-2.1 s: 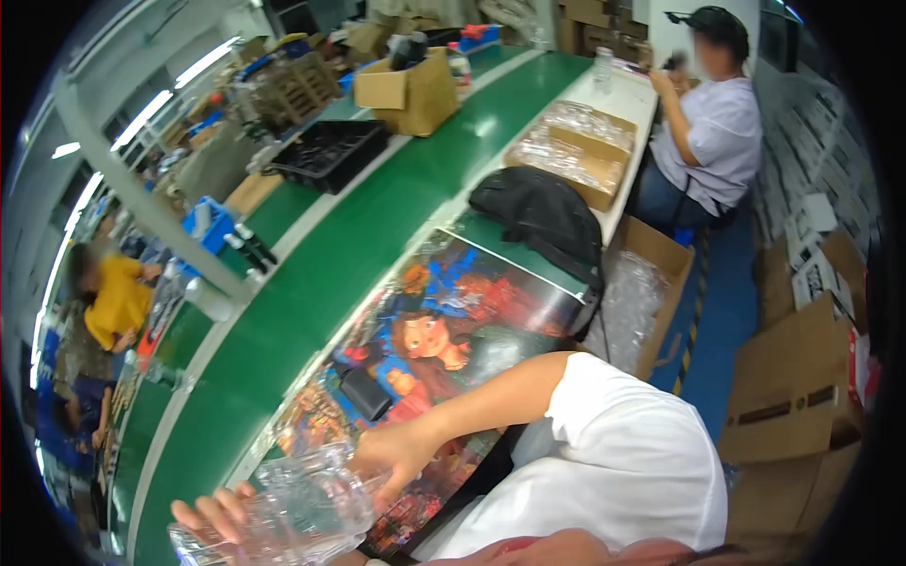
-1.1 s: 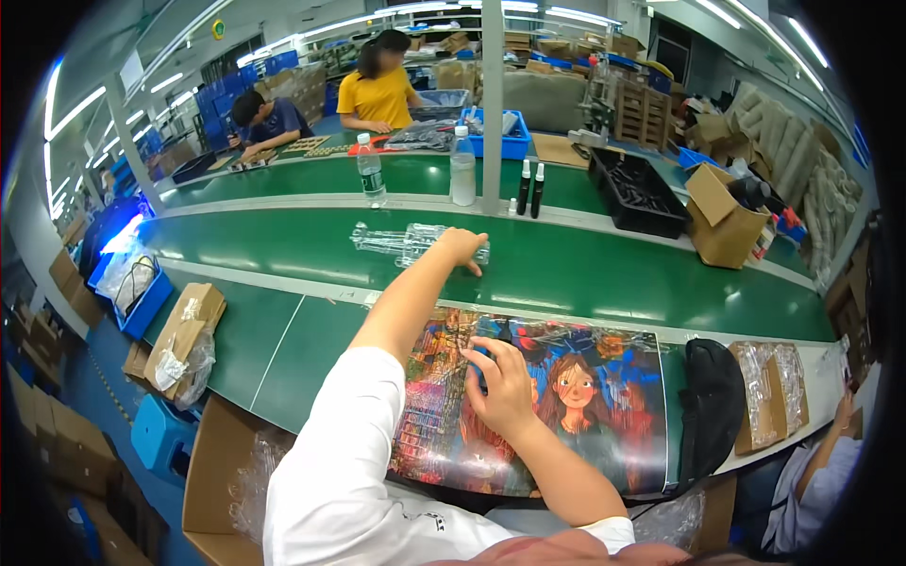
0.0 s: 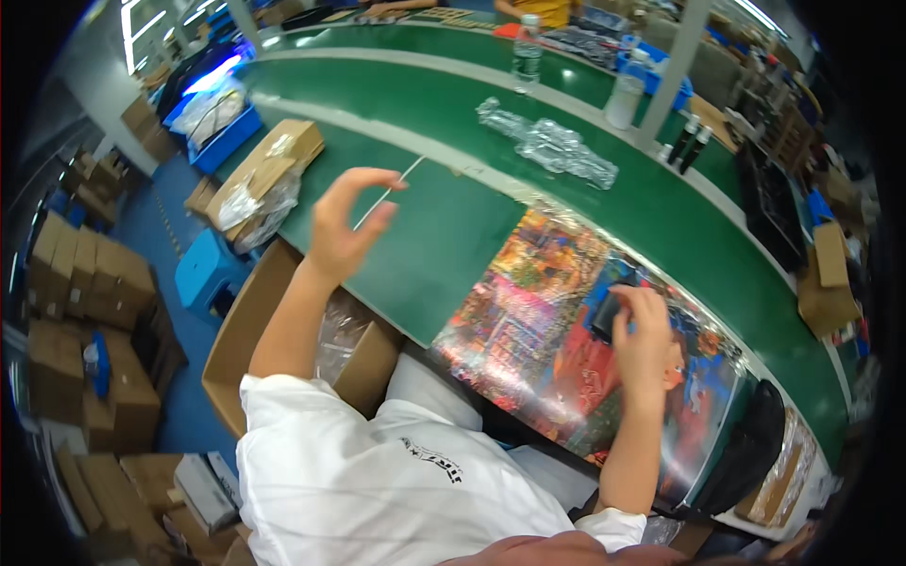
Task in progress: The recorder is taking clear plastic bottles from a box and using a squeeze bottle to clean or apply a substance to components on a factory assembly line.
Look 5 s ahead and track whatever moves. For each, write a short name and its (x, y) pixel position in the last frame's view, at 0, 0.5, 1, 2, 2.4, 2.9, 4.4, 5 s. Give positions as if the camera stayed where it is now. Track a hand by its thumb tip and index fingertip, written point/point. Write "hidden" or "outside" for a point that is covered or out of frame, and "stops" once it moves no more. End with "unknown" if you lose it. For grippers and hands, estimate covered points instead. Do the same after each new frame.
black squeeze bottle: (610, 314) (618, 314) (609, 305) (710, 288) (705, 302) (697, 334) (664, 342) (662, 341)
clear plastic flared leg piece: hidden hidden hidden (568, 246) (590, 266) (594, 247) stops
left hand: (393, 200)/(391, 176) (324, 303)/(323, 304) (379, 318)/(374, 308) (558, 286)/(581, 250) (599, 293)/(608, 264) (585, 280)/(599, 229) (593, 280)/(598, 224) (589, 278)/(597, 215)
right hand: (628, 315)/(622, 293) (640, 332)/(613, 303) (622, 324)/(601, 299) (719, 302)/(731, 291) (719, 310)/(710, 297) (693, 327)/(702, 312) (644, 333)/(667, 307) (639, 329)/(664, 305)

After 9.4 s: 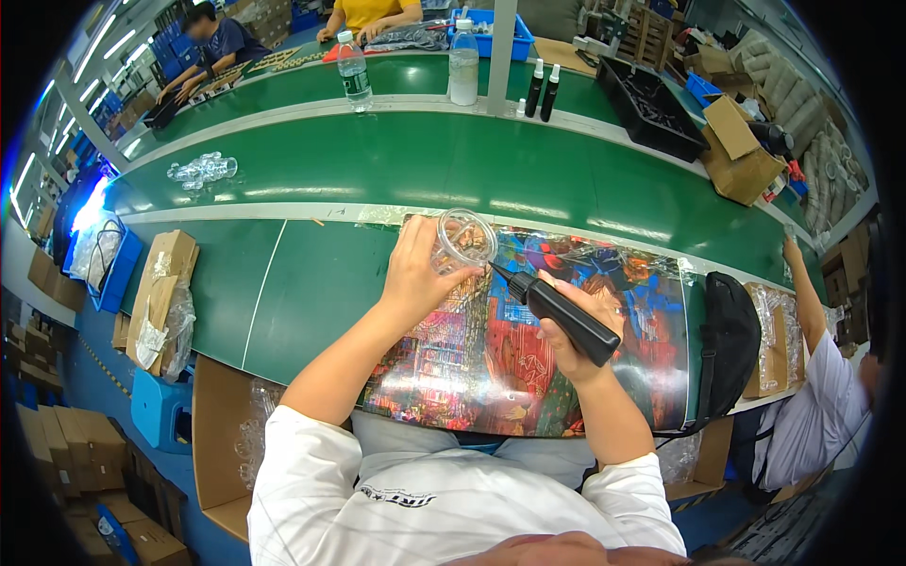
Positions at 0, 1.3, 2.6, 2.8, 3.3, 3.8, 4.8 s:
black squeeze bottle: (569, 318) (497, 289) stops
clear plastic flared leg piece: (463, 243) (400, 229) (547, 237) (546, 237) (544, 240) stops
left hand: (475, 269)/(452, 230) (413, 225)/(393, 197) (398, 211)/(408, 245) (400, 213)/(406, 249) (419, 216)/(420, 246) (427, 224)/(425, 252) (414, 216)/(416, 247)
right hand: (538, 318)/(555, 283) (512, 293)/(487, 267) (513, 266)/(529, 244) (514, 269)/(530, 247) (511, 269)/(527, 244) stops

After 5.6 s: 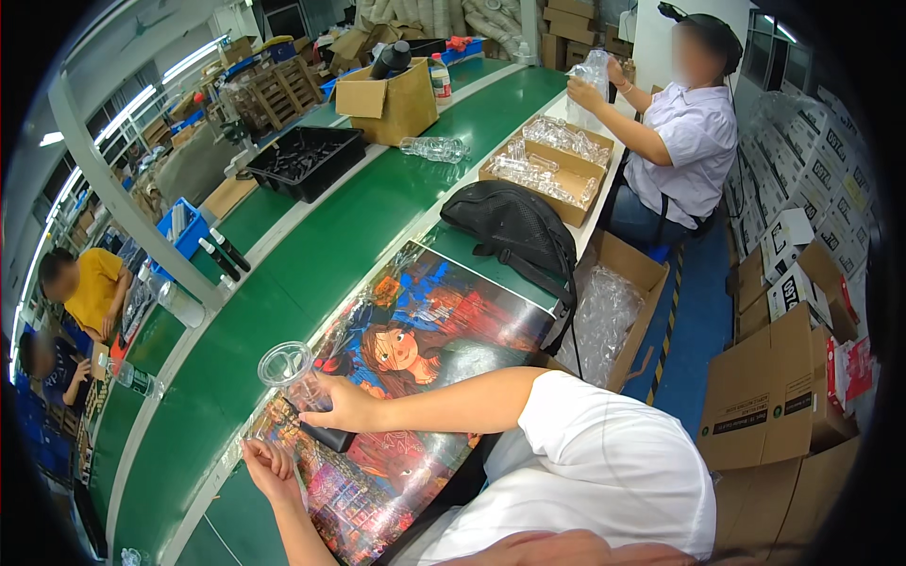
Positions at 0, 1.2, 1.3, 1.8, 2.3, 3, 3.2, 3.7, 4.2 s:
clear plastic flared leg piece: (294, 378) (292, 379) (293, 379) (287, 365) (396, 204) (419, 160) (402, 164) (297, 339) (305, 421)
clear plastic nutcracker torso with arms: (435, 149) (435, 149) (435, 149) (435, 149) (435, 149) (435, 149) (278, 263) (205, 443) (194, 423)
left hand: (240, 442)/(264, 460) (242, 440)/(261, 459) (242, 439)/(263, 457) (246, 435)/(266, 451) (248, 435)/(267, 451) (267, 429)/(284, 442) (270, 424)/(286, 438) (223, 419)/(225, 396) (133, 449)/(141, 416)
right hand: (305, 421)/(294, 379) (304, 420)/(292, 380) (302, 420)/(291, 380) (280, 410)/(270, 390) (374, 206)/(373, 208) (404, 150)/(406, 162) (379, 165)/(384, 172) (293, 365)/(278, 357) (316, 446)/(289, 418)

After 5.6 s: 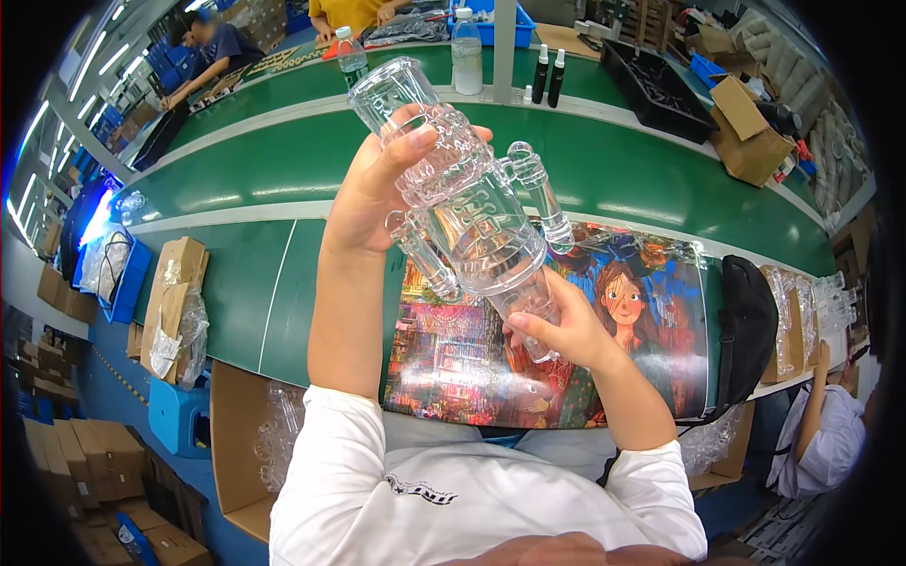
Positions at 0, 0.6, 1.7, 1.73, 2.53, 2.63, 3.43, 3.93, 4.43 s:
black squeeze bottle: (519, 286) (519, 286) (519, 286) (519, 286) (519, 286) (519, 286) (519, 286) (519, 286) (491, 299)
clear plastic flared leg piece: (527, 308) (536, 310) (501, 358) (501, 358) (527, 349) (568, 372) (334, 157) (267, 189) (267, 189)
clear plastic nutcracker torso with arms: (456, 191) (470, 193) (412, 290) (413, 290) (391, 412) (362, 443) (402, 150) (344, 186) (344, 186)
left hand: (421, 128)/(456, 111) (437, 136)/(468, 117) (200, 243)/(298, 114) (198, 245)/(298, 114) (337, 415)/(351, 190) (344, 420)/(285, 208) (447, 171)/(453, 136) (362, 195)/(356, 170) (201, 411)/(209, 406)
right hand: (513, 322)/(508, 278) (516, 321)/(510, 288) (484, 406)/(464, 344) (484, 404)/(465, 343) (499, 358)/(498, 297) (505, 317)/(519, 259) (532, 278)/(527, 258) (558, 274)/(532, 260) (526, 291)/(490, 282)

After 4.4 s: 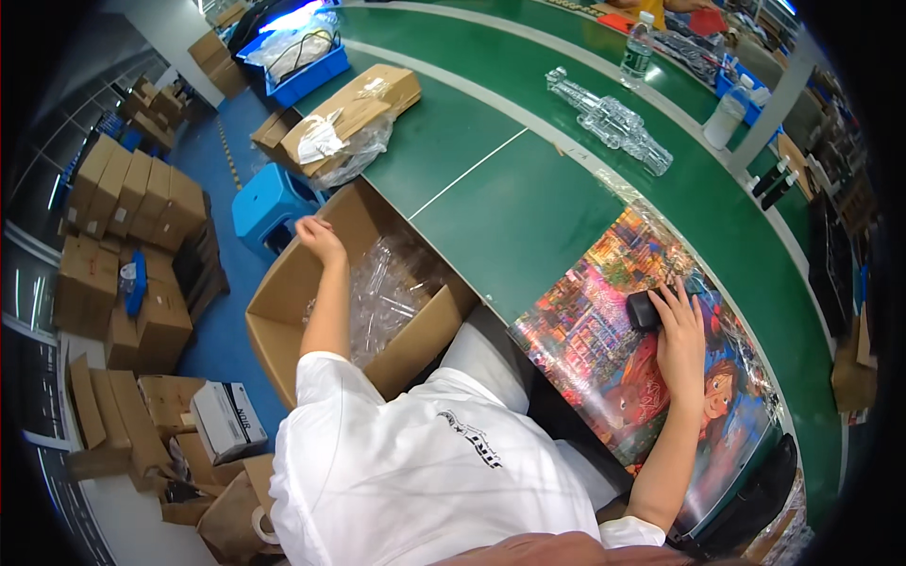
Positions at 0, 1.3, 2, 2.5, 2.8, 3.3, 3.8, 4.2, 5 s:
black squeeze bottle: (646, 310) (658, 293) (653, 285) (651, 280) (650, 284) (679, 286) (735, 307) (760, 335) (726, 306)
clear plastic flared leg piece: hidden hidden hidden hidden hidden hidden (575, 181) (658, 266) (638, 269)
left hand: (305, 217)/(316, 218) (489, 79)/(483, 88) (595, 29)/(602, 30) (709, 57)/(717, 46) (721, 94)/(727, 66) (546, 114)/(551, 62) (547, 142)/(562, 101) (677, 271)/(694, 242) (649, 257)/(666, 225)
right hand: (669, 325)/(653, 296) (656, 309)/(664, 289) (656, 302)/(661, 291) (653, 296)/(655, 289) (657, 299)/(662, 288) (675, 303)/(698, 291) (726, 310)/(755, 305) (761, 333)/(770, 322) (733, 318)/(737, 298)

